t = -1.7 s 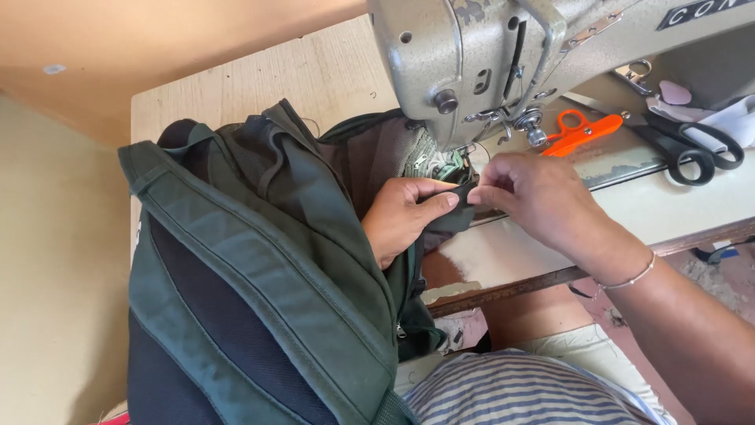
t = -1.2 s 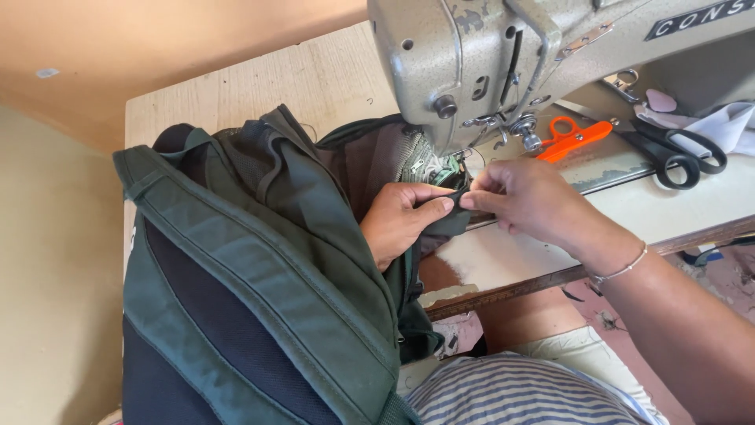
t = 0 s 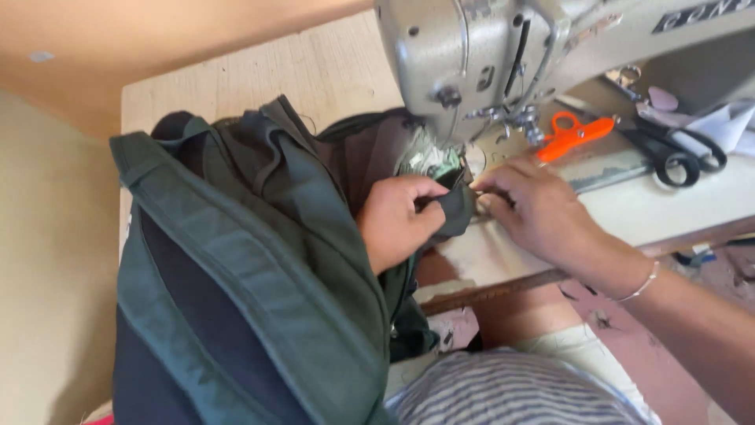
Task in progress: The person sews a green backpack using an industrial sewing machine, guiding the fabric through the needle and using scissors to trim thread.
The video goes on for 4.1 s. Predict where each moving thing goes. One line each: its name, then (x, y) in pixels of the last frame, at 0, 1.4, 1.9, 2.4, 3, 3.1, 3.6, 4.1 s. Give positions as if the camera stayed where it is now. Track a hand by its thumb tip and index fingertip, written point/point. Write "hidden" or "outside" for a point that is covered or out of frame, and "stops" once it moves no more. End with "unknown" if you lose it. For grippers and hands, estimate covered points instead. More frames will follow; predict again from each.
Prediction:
green backpack: (274, 260) (265, 262) (263, 254) (263, 250) (261, 254) (264, 253) (256, 261) (268, 266)
left hand: (439, 208)/(449, 194) (484, 242)/(477, 235) (456, 256)/(469, 210) (458, 261)/(465, 232) (459, 260)/(441, 203) (459, 264)/(440, 201) (483, 302)/(455, 243) (483, 279)/(456, 257)
right hand: (479, 199)/(478, 187) (501, 216)/(480, 205) (499, 239)/(475, 230) (475, 189)/(475, 199) (474, 202)/(475, 214) (480, 216)/(479, 223) (518, 245)/(512, 241) (509, 220)/(468, 201)

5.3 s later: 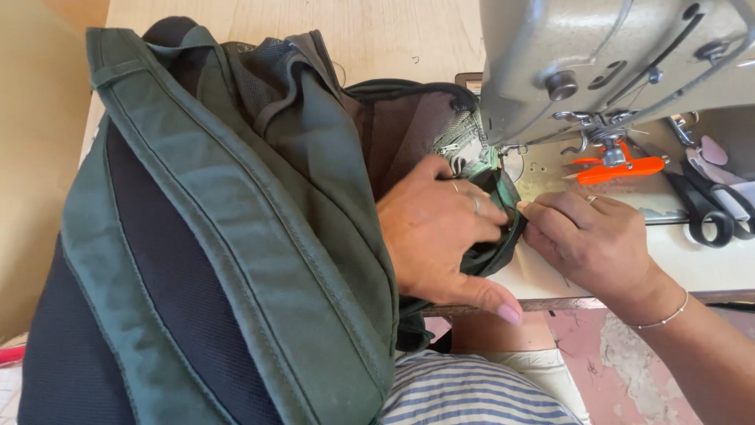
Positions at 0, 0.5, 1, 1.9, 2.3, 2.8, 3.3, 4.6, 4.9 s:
green backpack: (260, 207) (264, 211) (272, 218) (272, 218) (273, 218) (273, 219) (273, 220) (276, 226) (278, 217)
left hand: (513, 319)/(478, 249) (487, 304)/(477, 222) (487, 304)/(478, 220) (484, 307)/(491, 219) (487, 307)/(476, 226) (488, 307)/(484, 225) (489, 307)/(487, 226) (484, 283)/(489, 210) (485, 262)/(484, 194)
right hand: (528, 213)/(531, 210) (532, 206)/(524, 199) (541, 216)/(520, 206) (527, 226)/(516, 215) (523, 231)/(513, 219) (517, 239)/(507, 227) (517, 236)/(510, 228) (517, 219)/(507, 221) (525, 192)/(500, 200)

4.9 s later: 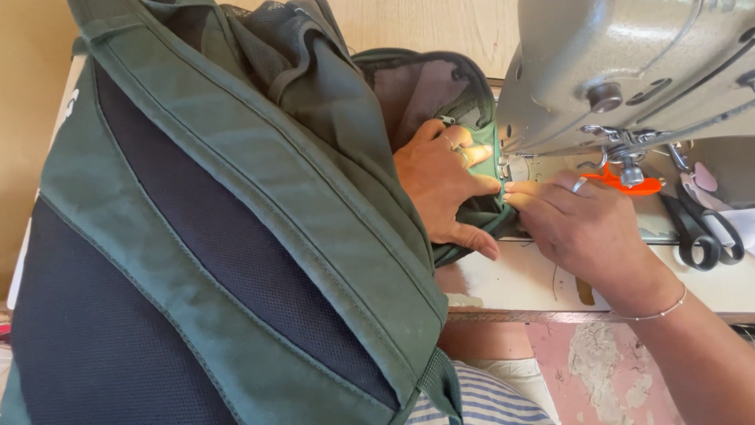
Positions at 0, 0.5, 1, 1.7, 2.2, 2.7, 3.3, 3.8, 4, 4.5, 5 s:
green backpack: (281, 198) (272, 193) (269, 198) (288, 218) (318, 204) (303, 247) (300, 232) (290, 223) (284, 223) (274, 213) (267, 209)
left hand: (495, 261)/(494, 194) (495, 229)/(492, 185) (476, 231)/(464, 209) (461, 180)/(461, 138) (464, 126)/(472, 112) (505, 212)/(467, 205) (491, 258)/(498, 209) (483, 262)/(499, 220) (480, 262)/(511, 209) (484, 255)/(496, 217) (485, 256)/(489, 219)
right hand: (537, 194)/(511, 200) (543, 183)/(518, 193) (531, 200)/(521, 197) (469, 277)/(464, 240) (518, 315)/(506, 303) (508, 309)/(507, 301) (507, 313)/(496, 303) (543, 286)/(523, 266) (531, 213)/(521, 193) (555, 211)/(525, 191) (552, 224)/(516, 208)

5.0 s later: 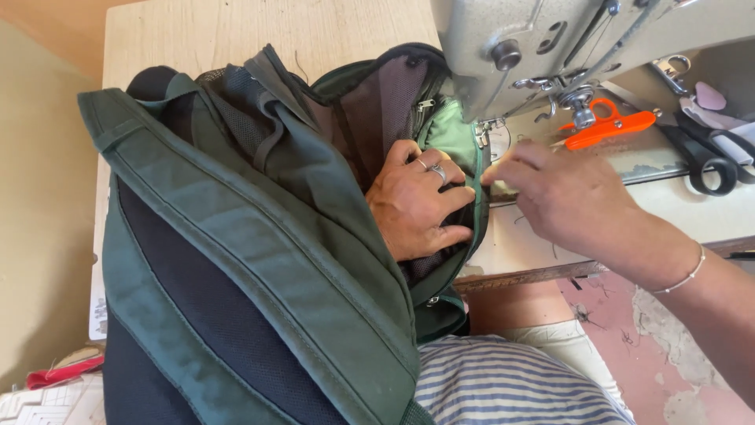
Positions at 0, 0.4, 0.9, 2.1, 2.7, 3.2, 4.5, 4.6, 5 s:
green backpack: (262, 227) (262, 223) (260, 223) (273, 233) (272, 245) stops
left hand: (470, 230)/(465, 195) (469, 232)/(466, 195) (469, 232)/(463, 191) (468, 208)/(482, 190) (482, 214)/(476, 198) (453, 202)/(457, 194) (465, 189)/(469, 177) (460, 193)/(461, 180) (470, 198)/(463, 187)
right hand: (532, 186)/(493, 178) (540, 200)/(521, 197) (500, 191)/(504, 211) (496, 207)/(493, 199) (505, 184)/(505, 182) (500, 191)/(500, 194) (492, 186)/(502, 196) (452, 273)/(463, 273) (496, 310)/(499, 314)

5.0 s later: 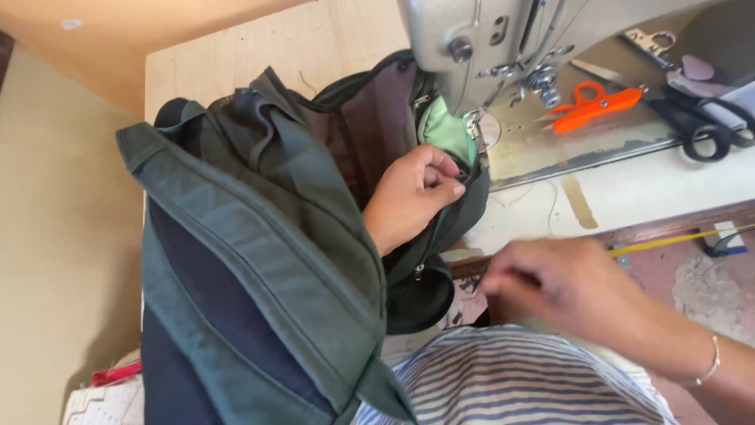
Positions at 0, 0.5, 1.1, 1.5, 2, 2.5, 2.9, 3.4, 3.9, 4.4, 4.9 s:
green backpack: (285, 238) (286, 222) (289, 211) (298, 228) (283, 224) (286, 213) (298, 218) (304, 219) stops
left hand: (460, 187)/(453, 178) (447, 200)/(471, 179) (456, 181)/(459, 177) (472, 176)/(455, 188) (457, 194)/(451, 179) (471, 183)/(478, 188) (460, 189)/(458, 205) (477, 190)/(467, 183) (469, 182)/(460, 178) (475, 183)/(462, 176) (487, 201)/(466, 181)
right hand: (487, 285)/(491, 289) (490, 220)/(460, 203) (493, 197)/(467, 191) (502, 191)/(491, 193) (508, 172)/(508, 168) (496, 145)/(485, 149) (482, 153)/(484, 163) (492, 169)/(490, 154) (497, 165)/(501, 168) (492, 178)/(485, 169) (488, 184)/(482, 173)

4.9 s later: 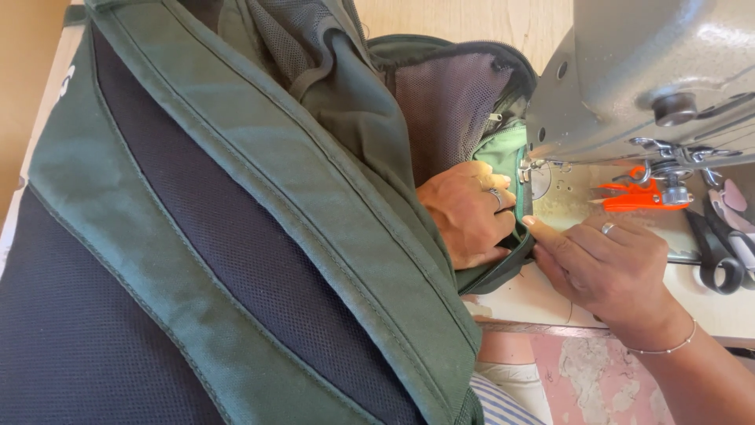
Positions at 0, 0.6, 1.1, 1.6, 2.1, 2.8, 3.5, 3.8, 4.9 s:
green backpack: (295, 196) (293, 195) (292, 196) (294, 187) (292, 177) (295, 217) (303, 233) (309, 240) (317, 248)
left hand: (517, 254)/(499, 221) (516, 254)/(502, 218) (514, 250)/(498, 218) (505, 229)/(495, 198) (509, 197)/(488, 197) (504, 192)/(483, 186) (509, 211)/(482, 182) (494, 191)/(463, 178) (537, 211)/(533, 205)
right hand: (536, 241)/(531, 224) (538, 242)/(532, 226) (537, 243)/(527, 228) (555, 206)/(529, 201) (555, 201)/(526, 196) (485, 287)/(468, 248) (516, 305)/(511, 295) (518, 299)/(508, 291) (512, 307)/(494, 300)

